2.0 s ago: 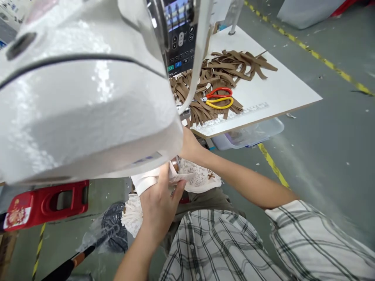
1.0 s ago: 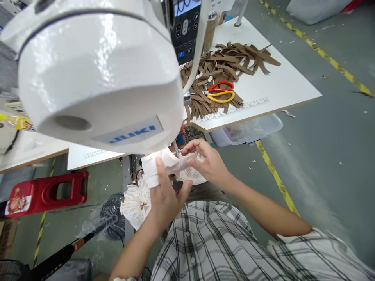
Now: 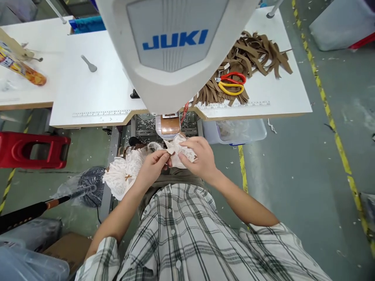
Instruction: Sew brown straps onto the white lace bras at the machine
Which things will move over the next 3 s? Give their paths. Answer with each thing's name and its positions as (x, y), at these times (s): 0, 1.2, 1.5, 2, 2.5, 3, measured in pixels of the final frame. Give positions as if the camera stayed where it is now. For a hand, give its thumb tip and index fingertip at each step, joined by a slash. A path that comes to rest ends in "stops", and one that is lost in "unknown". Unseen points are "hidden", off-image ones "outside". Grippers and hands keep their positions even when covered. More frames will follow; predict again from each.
scissors with red and yellow handles: (229, 84) (229, 84) (229, 84) (246, 84) (194, 165) (198, 167)
left hand: (171, 153)/(171, 162) (167, 155)/(167, 166) (171, 152)/(168, 160) (162, 147)/(163, 153) (164, 148)/(165, 157) (159, 151)/(163, 157)
right hand: (179, 152)/(177, 143) (172, 156)/(169, 157) (197, 126)/(188, 125) (242, 85)/(246, 77) (192, 170)/(189, 158) (197, 173)/(192, 160)

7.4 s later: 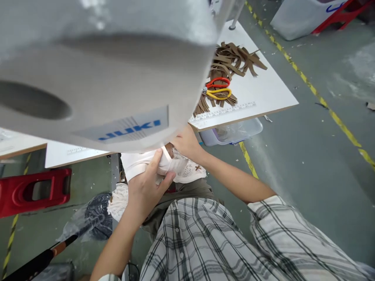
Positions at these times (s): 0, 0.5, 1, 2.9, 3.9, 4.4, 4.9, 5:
white lace bra with brown straps: (170, 164) (168, 165) (165, 166) (208, 163) (139, 220) (249, 219) (197, 195) (197, 193)
left hand: (170, 173)/(157, 151) (170, 173)/(158, 153) (170, 171)/(156, 154) (156, 170)/(158, 159) (154, 234)/(153, 245) (230, 202)/(224, 207) (169, 198)/(171, 203) (160, 195)/(162, 199)
right hand: (165, 129)/(162, 129) (175, 163)/(180, 156) (172, 168)/(178, 160) (302, 147)/(302, 149) (160, 251)/(144, 218) (260, 214)/(226, 186) (232, 143)/(230, 147) (249, 134)/(247, 138)

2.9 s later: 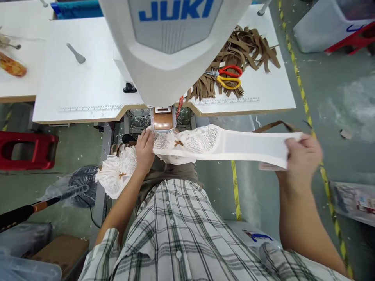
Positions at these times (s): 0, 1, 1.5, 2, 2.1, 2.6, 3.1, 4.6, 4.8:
white lace bra with brown straps: (202, 143) (130, 179) (231, 184) (186, 169) (187, 167) (185, 153) (182, 162) (178, 159) (177, 160)
left hand: (151, 145)/(154, 134) (142, 192)/(140, 202) (218, 170)/(210, 178) (160, 168)/(160, 173) (152, 164)/(153, 169) (146, 141)/(147, 137) (176, 156)/(175, 158) (168, 151)/(169, 153) (166, 149)/(168, 152)
right hand: (289, 137)/(288, 140) (148, 202)/(134, 180) (243, 178)/(217, 158) (229, 129)/(226, 132) (246, 122)/(243, 126) (228, 121)/(221, 125) (178, 158)/(178, 166) (171, 158)/(167, 161) (171, 156)/(166, 157)

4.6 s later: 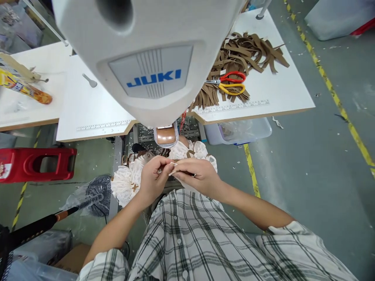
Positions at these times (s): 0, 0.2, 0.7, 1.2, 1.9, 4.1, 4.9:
white lace bra with brown straps: (183, 173) (182, 175) (188, 170) (189, 169) (187, 168) (181, 148) (186, 146)
left hand: (173, 165)/(174, 167) (171, 164)/(173, 167) (175, 167)/(177, 165) (177, 163)/(178, 164) (173, 158)/(172, 161) (162, 143)/(164, 135) (167, 142)/(167, 136)
right hand: (176, 173)/(172, 175) (175, 171)/(170, 172) (182, 157)/(183, 163) (182, 165)/(180, 168) (179, 159)/(179, 160) unknown

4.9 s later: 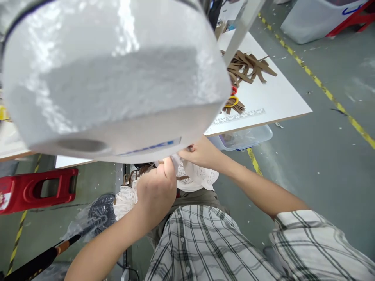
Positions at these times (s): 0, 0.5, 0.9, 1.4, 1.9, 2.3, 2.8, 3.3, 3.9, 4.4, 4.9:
white lace bra with brown straps: (189, 172) (185, 173) (177, 176) (161, 215) (175, 199) (181, 200) (185, 195) (190, 196) (181, 202) (179, 203) (174, 202)
scissors with red and yellow handles: (232, 98) (232, 98) (232, 98) (232, 98) (232, 98) (232, 98) (232, 98) (222, 103) (195, 201) (196, 202) (183, 202)
left hand: (169, 169)/(168, 162) (164, 169)/(164, 161) (158, 171)/(157, 171) (138, 202)/(142, 203) (157, 185)/(160, 184) (160, 189)/(161, 190) (167, 177)/(166, 184) (169, 181)/(172, 187) (165, 186)/(172, 191) (162, 186)/(164, 195) (162, 187)/(164, 194)
right hand: (179, 148)/(171, 148) (177, 151)/(171, 148) (180, 158)/(178, 155) (145, 209)/(139, 193) (162, 191)/(160, 189) (166, 188)/(164, 179) (176, 176)/(172, 175) (227, 103)/(220, 93) (199, 206)/(193, 191) (200, 208)/(192, 193) (187, 205)/(180, 191)

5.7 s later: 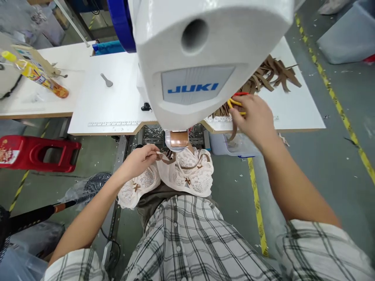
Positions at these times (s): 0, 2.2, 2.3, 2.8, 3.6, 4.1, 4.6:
white lace bra with brown straps: (186, 173) (189, 151) (190, 150) (190, 154) (190, 151) (187, 150) (189, 175)
left hand: (157, 155)/(161, 154) (174, 142)/(175, 136) (175, 142)/(176, 136) (175, 144)/(175, 140) (172, 144)/(173, 140) (169, 144)/(172, 140) (183, 173)/(180, 155)
right hand: (227, 115)/(226, 108) (180, 117)/(180, 118) (181, 116)/(181, 118) (187, 121)/(187, 118) (191, 126)/(192, 123) (190, 130)/(192, 127) (191, 166)/(189, 163)

